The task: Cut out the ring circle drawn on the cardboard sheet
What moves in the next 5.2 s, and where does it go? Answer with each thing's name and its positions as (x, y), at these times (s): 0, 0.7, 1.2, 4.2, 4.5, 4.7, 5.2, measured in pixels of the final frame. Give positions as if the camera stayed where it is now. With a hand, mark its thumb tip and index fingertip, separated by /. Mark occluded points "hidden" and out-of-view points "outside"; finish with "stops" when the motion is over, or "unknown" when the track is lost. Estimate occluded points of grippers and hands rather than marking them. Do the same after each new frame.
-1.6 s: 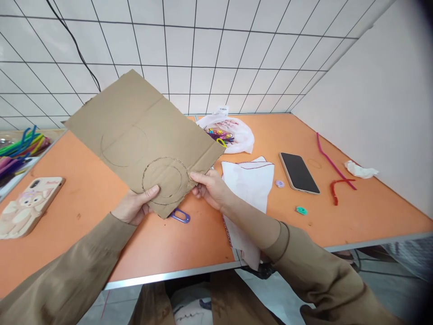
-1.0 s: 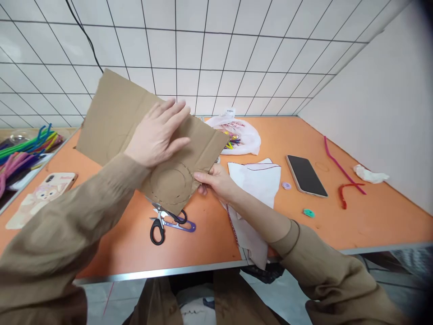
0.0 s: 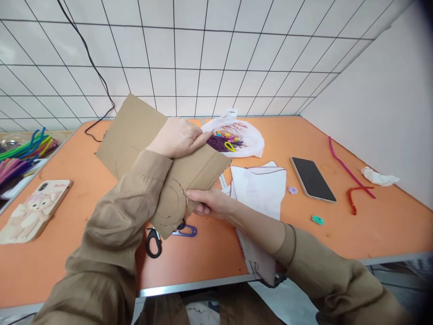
brown cardboard sheet with drawn circles: (161, 161) (173, 170) (171, 168) (144, 173) (155, 173) (161, 170) (182, 137)
left hand: (211, 133)/(190, 147) (218, 138)/(196, 151) (209, 138)/(189, 151) (192, 137)/(168, 146) (207, 146)/(183, 154) (222, 152)/(195, 158) (111, 126)/(115, 123)
right hand: (185, 194)/(191, 198) (206, 199)/(221, 213) (189, 195)/(196, 198) (295, 298)/(300, 299) (311, 296)/(269, 260) (232, 194)/(213, 195) (225, 154)/(220, 150)

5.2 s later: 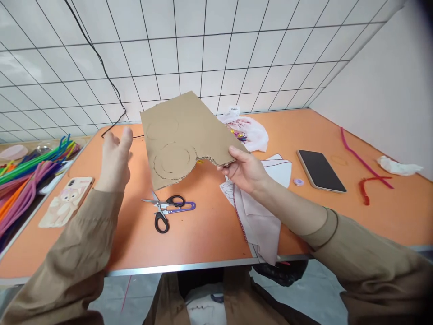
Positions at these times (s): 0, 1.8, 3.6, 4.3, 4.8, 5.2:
brown cardboard sheet with drawn circles: (186, 134) (149, 110) (155, 131) (168, 133) (167, 131) (166, 131)
black-handled scissors: (164, 209) (201, 176) (209, 168) stops
left hand: (127, 127)/(128, 125) (145, 155)/(147, 143) (160, 162)/(157, 153) (170, 167)/(168, 158) stops
right hand: (225, 146)/(221, 144) (201, 183)/(190, 174) (204, 182)/(203, 175) unknown

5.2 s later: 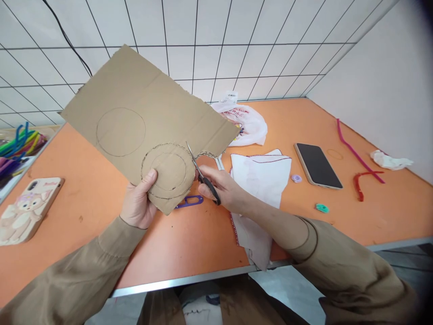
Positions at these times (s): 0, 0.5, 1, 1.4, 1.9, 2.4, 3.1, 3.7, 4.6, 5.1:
brown cardboard sheet with drawn circles: (147, 122) (150, 127) (146, 124) (145, 124) (141, 120) (154, 127) (149, 126) (153, 130) (159, 128) (157, 132)

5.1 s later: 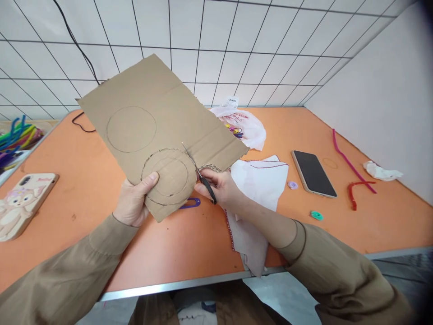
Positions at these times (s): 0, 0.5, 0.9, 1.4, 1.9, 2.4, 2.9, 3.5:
brown cardboard sheet with drawn circles: (158, 132) (159, 131) (160, 135) (131, 122) (113, 98) (133, 125) (134, 126) (137, 121)
black-handled scissors: (201, 177) (196, 178) (195, 179) (200, 182) (201, 181) (198, 185) (202, 185) (182, 211)
left hand: (159, 170)/(154, 157) (158, 169)/(154, 157) (153, 166)/(154, 157) (141, 157)/(134, 146) (142, 160)/(133, 143) (139, 157)/(132, 146) stops
right hand: (192, 186)/(208, 187) (187, 189)/(196, 187) (190, 190)/(191, 187) (195, 198)/(191, 187) (198, 186)/(193, 190) (194, 192)/(191, 193) (199, 201)/(191, 191) (193, 214)/(183, 207)

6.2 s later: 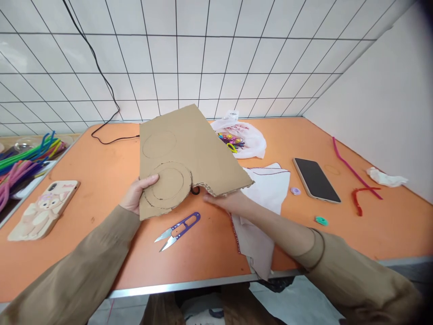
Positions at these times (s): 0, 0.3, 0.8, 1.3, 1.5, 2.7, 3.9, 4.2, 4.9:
brown cardboard sheet with drawn circles: (184, 158) (178, 170) (177, 176) (176, 173) (176, 174) (175, 171) (170, 171) (170, 168) (170, 167)
left hand: (160, 177)/(166, 174) (154, 188)/(159, 182) (153, 188)/(147, 182) (181, 199)/(181, 203) (182, 202)/(183, 207) (152, 176)/(149, 165) (186, 202)/(186, 203) (182, 190)/(183, 197) (190, 180)/(189, 162)

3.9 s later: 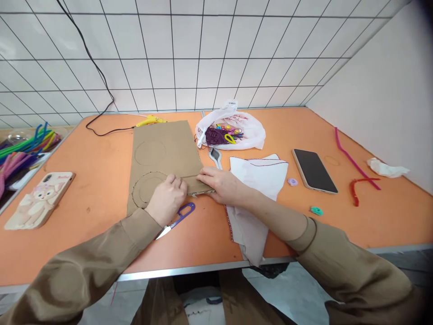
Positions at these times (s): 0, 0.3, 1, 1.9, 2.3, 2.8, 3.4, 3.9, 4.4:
brown cardboard sheet with drawn circles: (166, 162) (166, 159) (165, 158) (165, 154) (157, 164) (153, 166) (160, 156) (152, 142) (164, 153)
left hand: (181, 193)/(181, 193) (178, 181)/(179, 188) (185, 171)/(184, 153) (184, 174)/(182, 165) (133, 159)/(120, 145) (136, 159)/(123, 149) (138, 158)/(143, 158) (148, 163)/(145, 149) (148, 160)/(153, 158)
right hand: (207, 189)/(198, 183) (198, 181)/(197, 181) (195, 169)/(201, 168) (193, 167)/(203, 167) (194, 168)/(202, 167) (189, 165)/(190, 165) (213, 145)/(209, 148) (204, 145)/(212, 145) (203, 146)/(212, 149)

